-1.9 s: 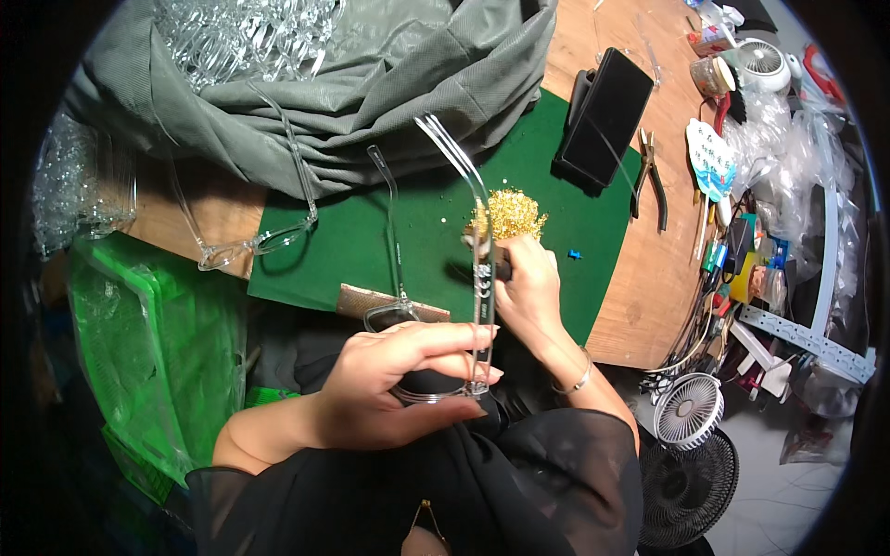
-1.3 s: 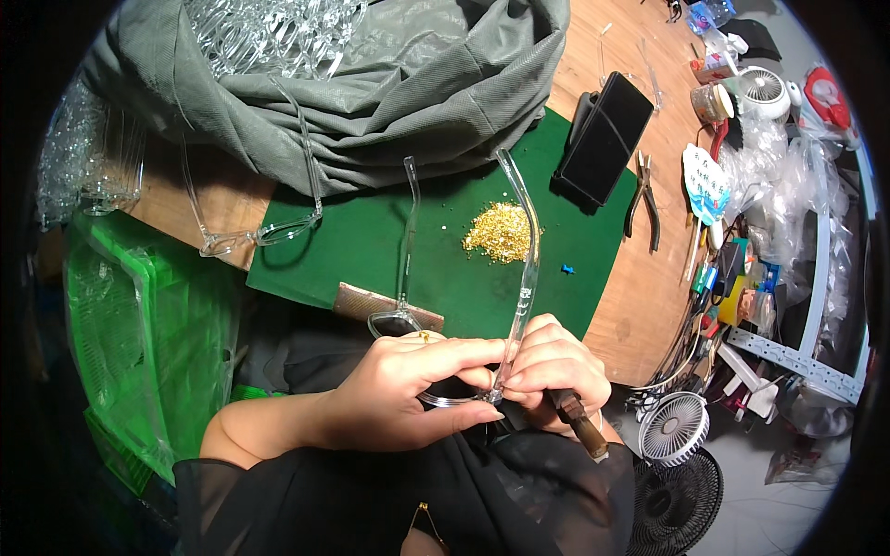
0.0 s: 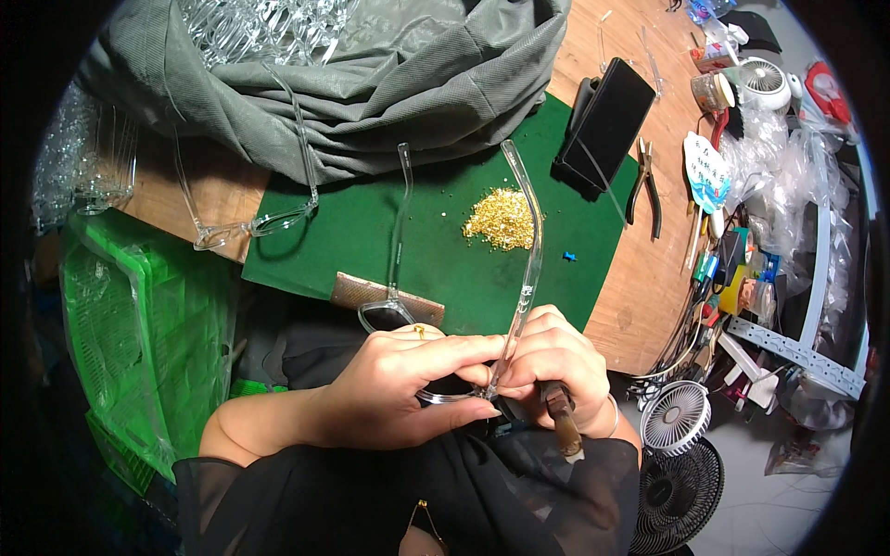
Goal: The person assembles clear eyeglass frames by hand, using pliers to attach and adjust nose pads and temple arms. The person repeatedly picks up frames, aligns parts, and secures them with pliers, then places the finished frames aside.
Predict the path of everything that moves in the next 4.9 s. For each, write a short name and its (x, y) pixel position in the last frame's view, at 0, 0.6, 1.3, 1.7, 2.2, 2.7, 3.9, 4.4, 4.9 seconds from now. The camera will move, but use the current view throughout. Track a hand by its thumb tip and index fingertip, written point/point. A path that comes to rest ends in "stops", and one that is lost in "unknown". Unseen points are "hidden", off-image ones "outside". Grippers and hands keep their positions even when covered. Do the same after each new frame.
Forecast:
clear eyeglass frame: (439, 338) (443, 339) (439, 339) (438, 341) (434, 340) (431, 356) (436, 353) (468, 353) (422, 299)
rusty pliers with a white padded jaw: (558, 403) (572, 402) (577, 371) (525, 383) (517, 387) (515, 384) (531, 381) (533, 304) (494, 416)
left hand: (479, 411)/(503, 337) (481, 418)/(506, 342) (482, 418)/(507, 343) (477, 418)/(502, 346) (471, 411)/(496, 337) (472, 402)/(493, 329) (464, 401)/(481, 311) (493, 425)/(504, 290) (454, 333)/(473, 278)
right hand: (489, 388)/(505, 371) (496, 391)/(513, 375) (497, 392)/(517, 367) (503, 403)/(505, 378) (490, 408)/(514, 391) (496, 417)/(496, 409) (510, 415)/(507, 396) (509, 312)/(516, 304) (471, 449)/(462, 463)

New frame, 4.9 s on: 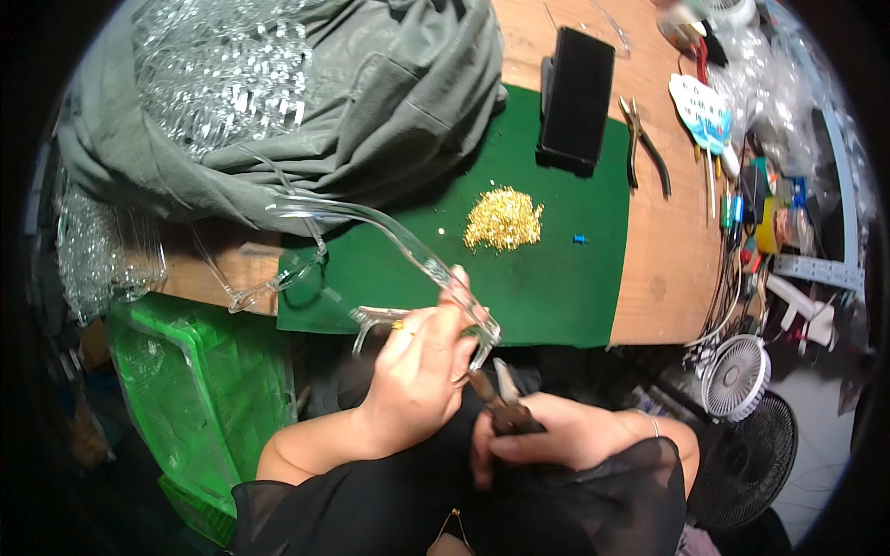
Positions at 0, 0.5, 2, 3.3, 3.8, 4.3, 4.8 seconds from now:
clear eyeglass frame: (424, 317) (391, 322) (392, 333) (430, 364) (423, 360) (438, 367) (333, 332)
rusty pliers with a white padded jaw: (512, 416) (483, 383) (486, 355) (567, 360) (517, 373) (518, 366) (554, 280)
left hand: (466, 343)/(462, 288) (437, 348)/(444, 299) (458, 348)/(453, 290) (484, 423)/(491, 365) (485, 410)/(478, 387) (482, 398)/(469, 374) (379, 344)/(378, 331)
right hand: (490, 450)/(488, 465) (472, 406)/(456, 438) (479, 372)/(467, 418) (547, 358)/(554, 343) (512, 373)/(507, 350) (504, 400)/(518, 382) (522, 301)/(527, 295)

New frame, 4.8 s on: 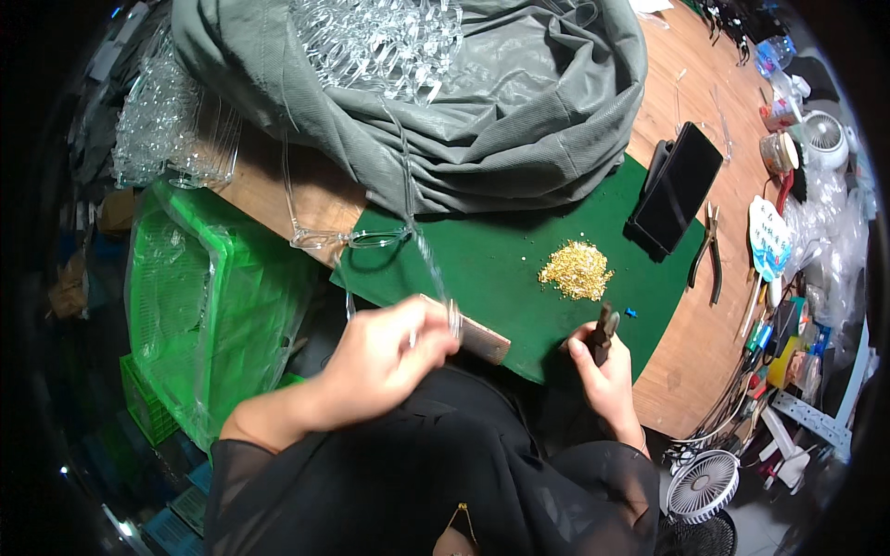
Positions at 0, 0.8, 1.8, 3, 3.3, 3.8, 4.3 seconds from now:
clear eyeglass frame: (396, 306) (360, 262) stops
clear eyeglass frame: hidden hidden (509, 264) (513, 335) stops
rusty pliers with a white padded jaw: (602, 338) (577, 355) (578, 311) (613, 430) (614, 429) (618, 429) (571, 431)
left hand: (445, 336)/(446, 324) (435, 73)/(417, 72) (516, 403)/(536, 293) (533, 436)/(567, 347) (532, 441)/(569, 352) (526, 448)/(569, 358) (524, 446)/(564, 360)
right hand: (569, 345)/(574, 341) (552, 359)/(560, 348) (575, 323)/(583, 307) (543, 406)/(561, 392) (545, 411)/(562, 396) (545, 416)/(563, 402) (545, 443)/(544, 439)

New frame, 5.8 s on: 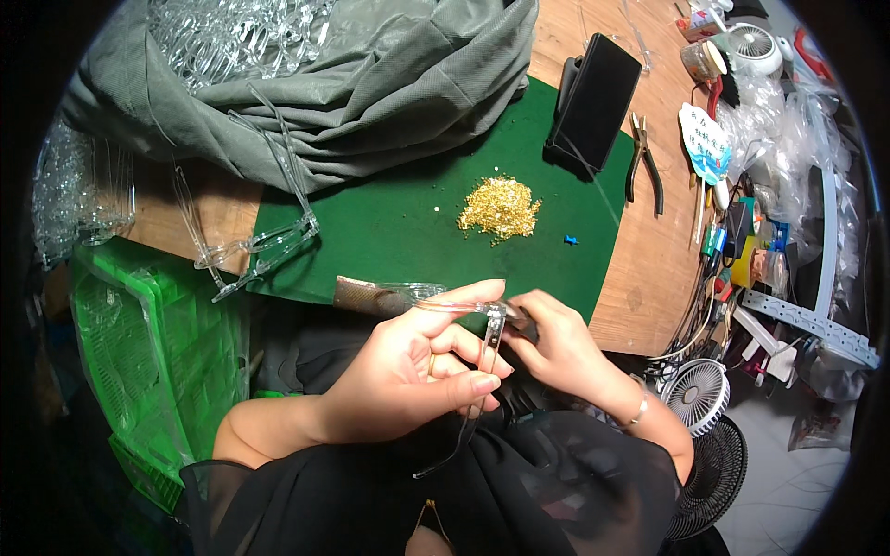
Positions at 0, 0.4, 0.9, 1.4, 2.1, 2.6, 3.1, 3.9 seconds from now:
clear eyeglass frame: (428, 297) (388, 277) (392, 274) (437, 298) (445, 304) (448, 305) (443, 302) (459, 292)
rusty pliers with a white padded jaw: (520, 321) (493, 296) (495, 257) (578, 365) (591, 381) (595, 379) (538, 375) (543, 393)
left hand: (481, 385)/(486, 287) (456, 375)/(446, 267) (452, 374)/(443, 264) (496, 392)/(502, 293) (501, 420)/(520, 317) (497, 423)/(518, 318) (487, 419)/(512, 323) (484, 424)/(542, 356)
right hand: (505, 339)/(511, 315) (510, 306)/(507, 255) (500, 270)/(501, 252) (503, 342)/(523, 337) (507, 378)/(523, 361) (520, 388)/(531, 350) (529, 386)/(522, 361) (534, 377)/(546, 358)

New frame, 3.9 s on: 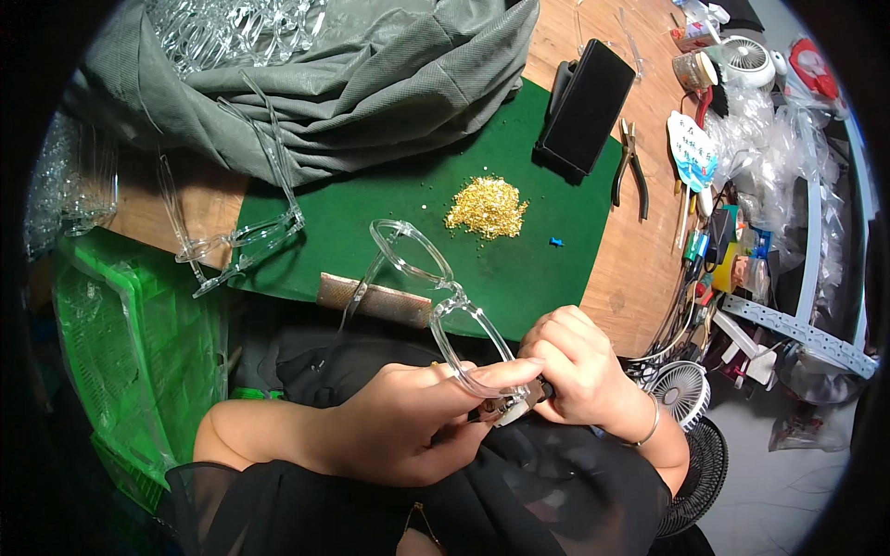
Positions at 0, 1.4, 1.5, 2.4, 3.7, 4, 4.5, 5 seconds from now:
clear eyeglass frame: (449, 292) (453, 283) (447, 278) (421, 298) (416, 294) (424, 293) (432, 275) (370, 241)
rusty pliers with a white padded jaw: (530, 395) (521, 375) (522, 374) (518, 371) (510, 363) (507, 355) (517, 300) (484, 297)
left hand: (473, 425)/(532, 358) (484, 413)/(506, 322) (478, 407)/(504, 314) (490, 384)/(495, 308) (480, 380)/(479, 295) (480, 372)/(477, 285) (440, 342)/(456, 252) (448, 390)/(462, 321)
right hand: (520, 378)/(534, 360) (488, 400)/(498, 365) (491, 406)/(495, 379) (495, 397)/(497, 391) (491, 390)/(489, 386) (484, 383)/(493, 367) (493, 311)/(497, 299) (500, 311)/(499, 261)

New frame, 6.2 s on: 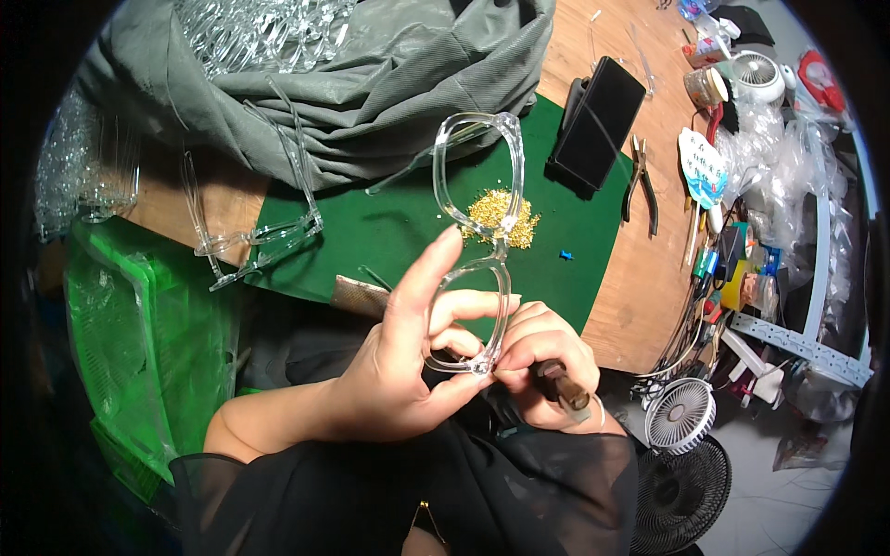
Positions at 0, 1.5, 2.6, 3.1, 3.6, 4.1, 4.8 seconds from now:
clear eyeglass frame: (489, 250) (494, 265) (528, 298) (547, 323) (551, 326) (552, 333) (533, 299)
rusty pliers with a white padded jaw: (555, 378) (552, 409) (513, 379) (513, 389) (517, 390) (512, 381) (505, 369)
left hand: (484, 380)/(443, 224) (475, 393)/(450, 247) (491, 415)/(491, 292) (494, 412)/(522, 328) (506, 412)/(521, 340) (499, 415)/(523, 348) (499, 394)/(509, 321)
right hand: (487, 364)/(509, 361) (476, 397)/(489, 375) (521, 372)/(512, 342) (518, 361)/(517, 349) (516, 363)/(512, 339) (512, 360)/(512, 344) (517, 360)/(504, 333)

